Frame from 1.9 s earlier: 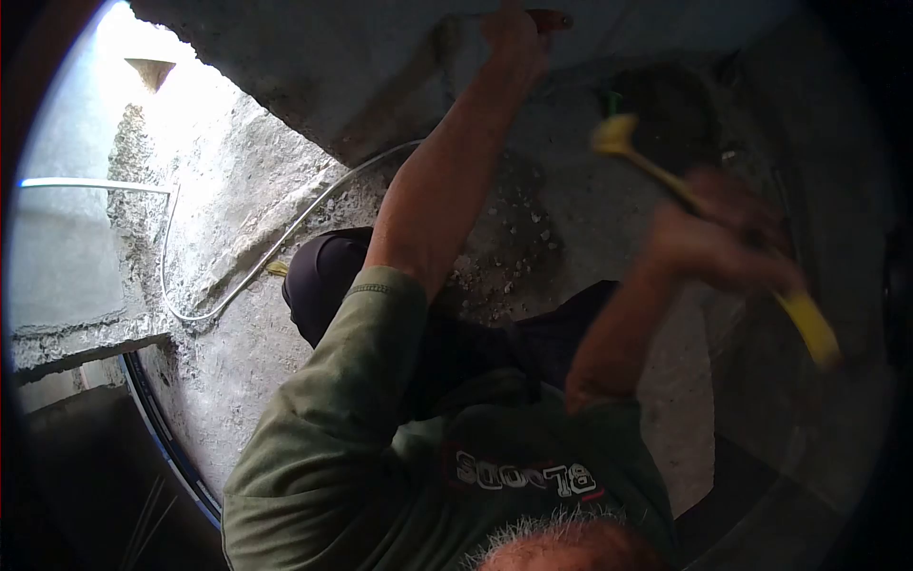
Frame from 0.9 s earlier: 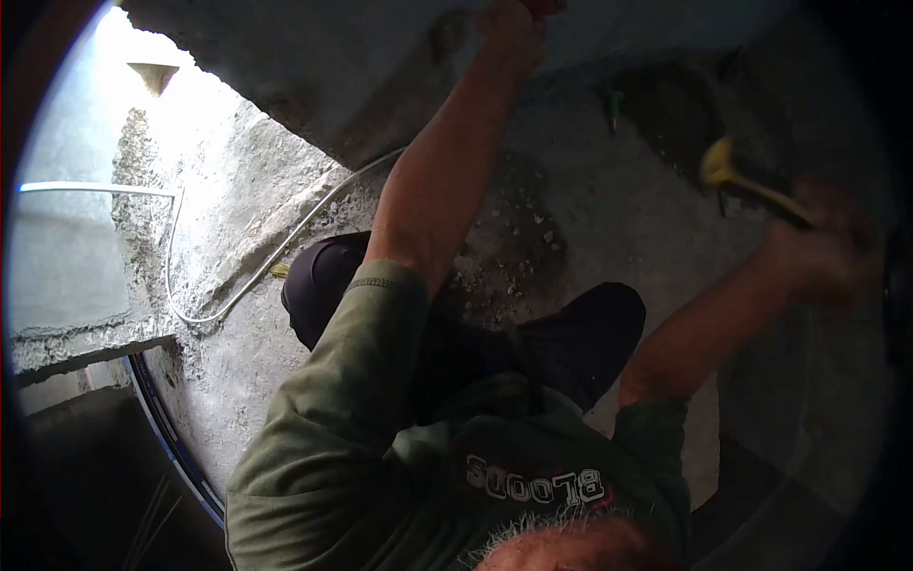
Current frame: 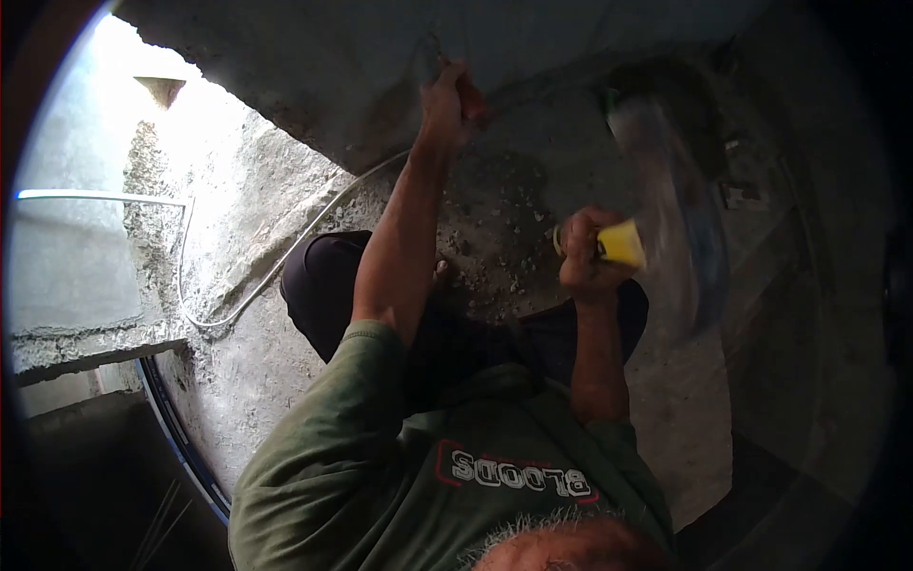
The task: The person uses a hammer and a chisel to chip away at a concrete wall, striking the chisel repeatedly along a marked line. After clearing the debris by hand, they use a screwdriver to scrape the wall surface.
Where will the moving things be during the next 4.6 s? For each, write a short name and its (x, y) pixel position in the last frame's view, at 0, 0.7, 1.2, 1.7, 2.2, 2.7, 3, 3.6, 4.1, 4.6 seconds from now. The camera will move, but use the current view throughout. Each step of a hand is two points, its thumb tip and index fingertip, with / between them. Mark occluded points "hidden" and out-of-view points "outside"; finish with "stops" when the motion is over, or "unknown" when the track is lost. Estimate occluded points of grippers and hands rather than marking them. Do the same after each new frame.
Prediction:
yellow-handled claw hammer: (613, 244) (639, 296) (695, 299) (703, 282) (551, 206) (610, 262) (633, 271) (627, 287) (550, 196) (666, 228)
red-handled chisel: (464, 90) (460, 66) (473, 58) (464, 56) (471, 105) (460, 77) (452, 68) (445, 58) (474, 104) (466, 61)
left hand: (456, 58)/(467, 74) (451, 38)/(452, 54) (462, 31)/(470, 48) (454, 29)/(460, 48) (475, 78)/(476, 94) (455, 49)/(455, 70) (443, 39)/(444, 60) (433, 28)/(436, 50) (472, 72)/(478, 87) (454, 28)/(460, 54)
right hand: (569, 212)/(572, 220) (632, 244)/(592, 242) (675, 216)/(649, 236) (668, 197)/(629, 217) (525, 214)/(530, 231) (567, 225)/(565, 242) (576, 222)/(574, 230) (580, 209)/(559, 201) (527, 213)/(533, 235) (632, 228)/(613, 240)

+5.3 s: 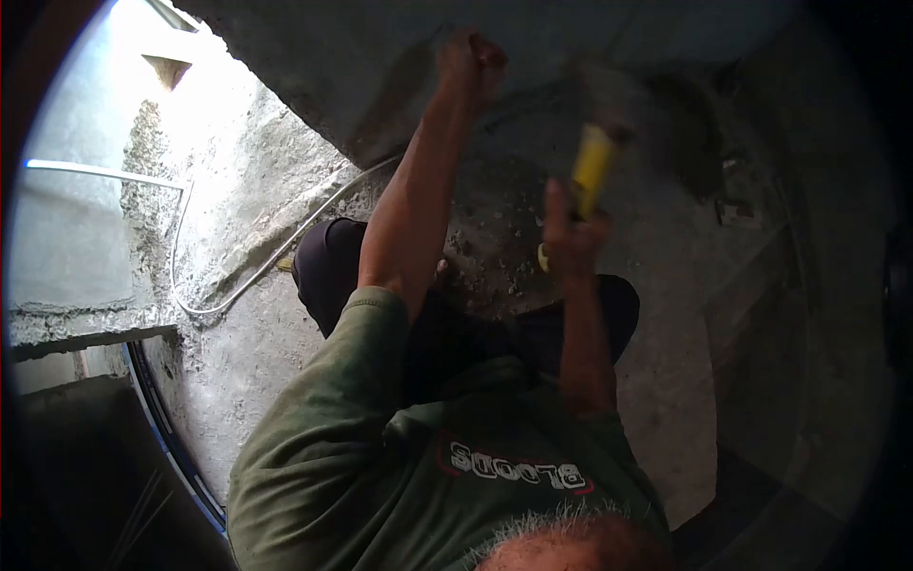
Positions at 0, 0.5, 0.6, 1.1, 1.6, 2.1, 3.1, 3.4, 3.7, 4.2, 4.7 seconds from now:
yellow-handled claw hammer: (586, 183) (557, 184) (571, 198) (690, 245) (608, 202) (822, 383) (704, 168) (684, 178) (593, 212) (607, 260) (737, 345)
red-handled chisel: (482, 51) (487, 66) (497, 85) (514, 46) (521, 43) (531, 32) (534, 24) (527, 26) (515, 116) (506, 69) (502, 67)
left hand: (463, 27)/(471, 47) (473, 34)/(475, 54) (489, 47)/(498, 63) (510, 24)/(513, 40) (507, 21)/(505, 53) (515, 14)/(521, 40) (508, 13)/(532, 22) (506, 7)/(524, 25) (507, 86)/(516, 99) (504, 41)/(505, 65) (493, 40)/(492, 60)
right hand: (550, 191)/(559, 196) (529, 183)/(533, 204) (543, 204)/(545, 226) (650, 215)/(640, 241) (575, 165)/(569, 178) (846, 397)/(838, 349) (667, 147)/(661, 164) (658, 139)/(642, 153) (558, 223)/(559, 242) (578, 240)/(581, 256) (741, 287)/(707, 294)

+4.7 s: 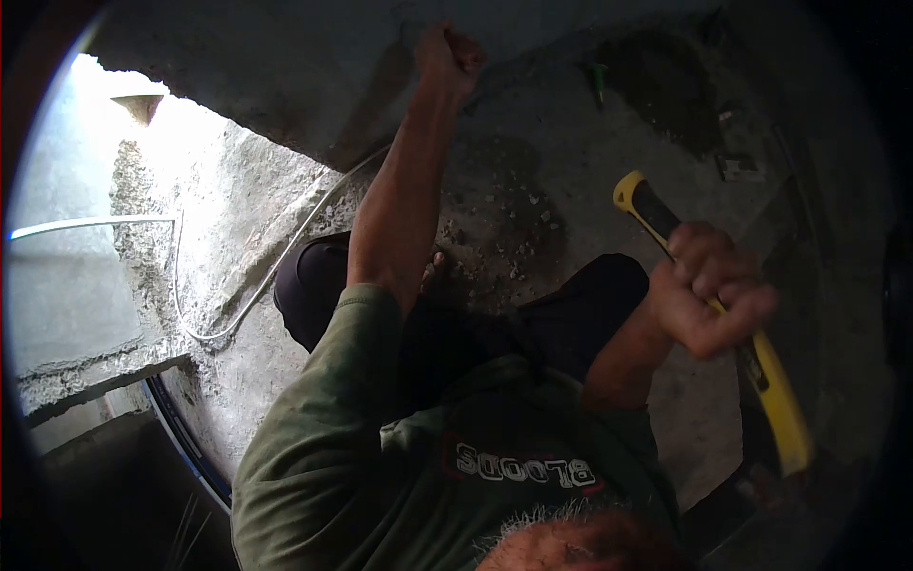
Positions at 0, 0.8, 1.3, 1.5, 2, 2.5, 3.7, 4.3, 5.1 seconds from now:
yellow-handled claw hammer: (749, 350) (685, 286) (763, 258) (710, 271) (830, 290) (556, 203) (534, 156) (534, 187) (751, 268)
red-handled chisel: (459, 47) (463, 48) (473, 34) (476, 26) (477, 23) (469, 138) (440, 39) (426, 98) (469, 48)
left hand: (445, 20)/(447, 41) (454, 20)/(460, 37) (451, 15)/(455, 41) (454, 7)/(455, 35) (453, 8)/(457, 30) (466, 105)/(473, 122) (425, 9)/(430, 23) (431, 67)/(426, 82) (453, 25)/(470, 39)
right hand: (753, 281)/(714, 287) (678, 222)/(649, 234) (729, 205)/(702, 207) (677, 198)/(664, 192) (851, 252)/(812, 239) (532, 213)/(537, 234) (505, 168)/(514, 182) (509, 194)/(519, 215) (729, 206)/(703, 232)

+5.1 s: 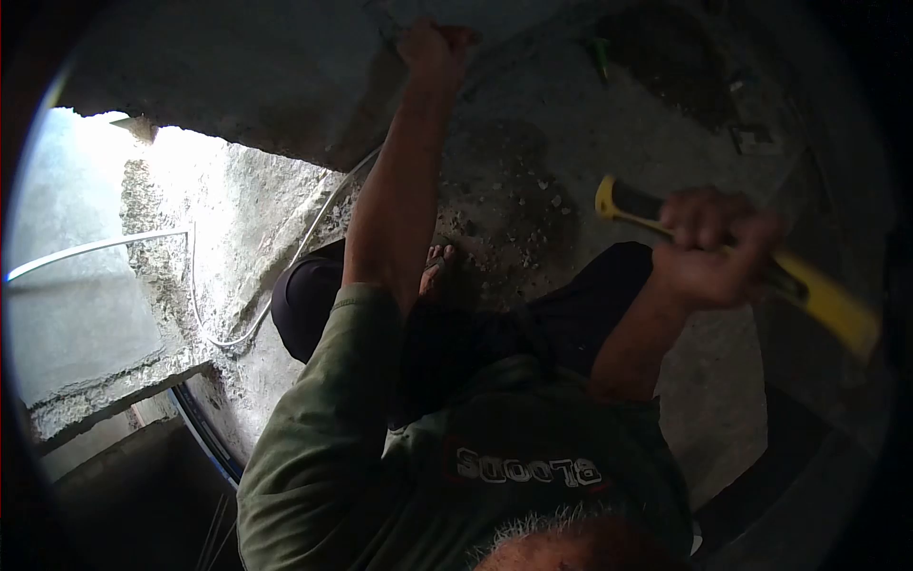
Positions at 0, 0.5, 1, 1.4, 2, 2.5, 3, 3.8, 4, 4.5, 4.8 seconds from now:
yellow-handled claw hammer: (770, 268) (627, 190) (550, 189) (635, 189) (517, 145) (502, 145) (629, 181) (729, 268) (526, 160) (594, 178) (815, 272)
red-handled chisel: (448, 34) (440, 44) (444, 114) (438, 41) (448, 25) (426, 39) (433, 41) (421, 28) (417, 25) (430, 45) (423, 9)
left hand: (428, 13)/(448, 25) (423, 19)/(428, 38) (440, 81)/(445, 98) (421, 14)/(434, 27) (428, 10)/(444, 16) (408, 13)/(419, 28) (415, 13)/(420, 32) (394, 2)/(405, 32) (397, 2)/(402, 29) (409, 15)/(418, 32) outside/(400, 15)
right hand: (744, 192)/(714, 224) (560, 156)/(552, 183) (521, 193)/(527, 210) (615, 201)/(590, 197) (498, 142)/(491, 167) (491, 150)/(494, 177) (611, 187)/(582, 201) (761, 280)/(690, 230) (502, 178)/(504, 179) (569, 185)/(558, 215) (859, 320)/(801, 218)

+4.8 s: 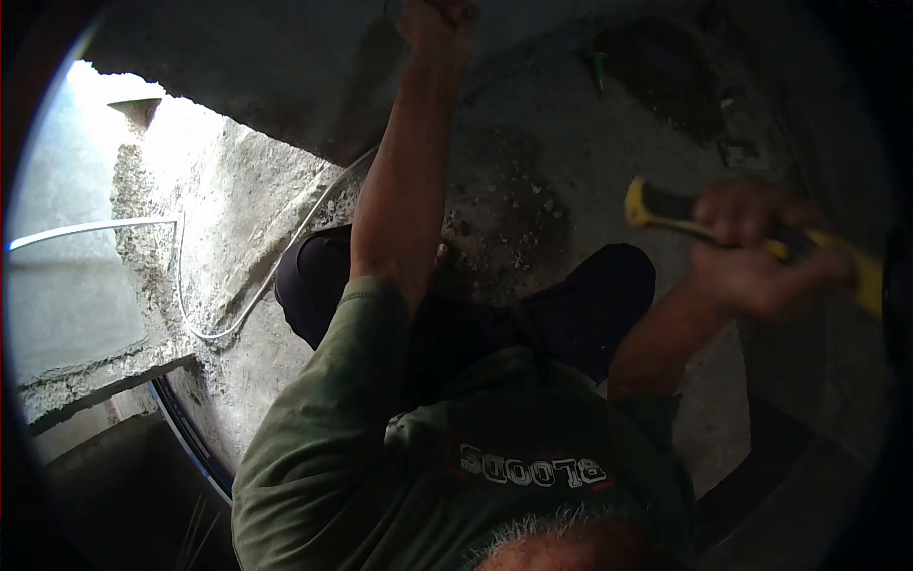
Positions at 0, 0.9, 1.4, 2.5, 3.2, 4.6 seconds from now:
yellow-handled claw hammer: (799, 246) (524, 109) (607, 224) (769, 283) (782, 357) (615, 203)
red-handled chisel: (449, 9) (449, 12) (440, 45) (442, 10) (440, 0) (477, 15)
left hand: outside/(428, 12) outside/(437, 4) (419, 10)/(433, 25) outside/(419, 15) outside/(416, 10) outside/(469, 4)
right hand: (841, 284)/(784, 200) (502, 115)/(511, 133) (579, 216)/(569, 231) (808, 316)/(746, 226) (815, 371)/(775, 319) (575, 192)/(572, 221)

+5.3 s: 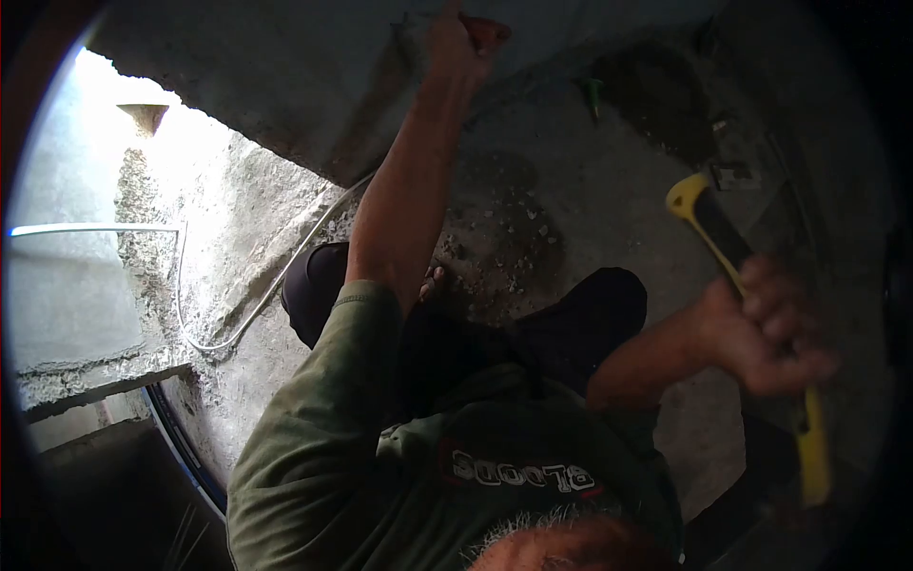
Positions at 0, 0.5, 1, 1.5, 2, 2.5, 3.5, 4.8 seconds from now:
yellow-handled claw hammer: (792, 364) (773, 235) (562, 146) (773, 293) (877, 313) (791, 189) (591, 118) (531, 101)
red-handled chisel: (479, 29) (480, 16) outside (479, 19) (480, 9) (472, 8) (474, 15) (462, 19)
left hand: (457, 3)/(455, 32) outside/(468, 13) outside (455, 2)/(466, 10) outside/(465, 4) outside (443, 1)/(462, 1) (437, 13)/(453, 15)
right hand: (819, 335)/(786, 323) (717, 182)/(720, 186) (531, 144)/(537, 157) (751, 259)/(732, 230) (863, 248)/(852, 241) (752, 148)/(746, 138) (564, 115)/(574, 124) (516, 117)/(530, 134)

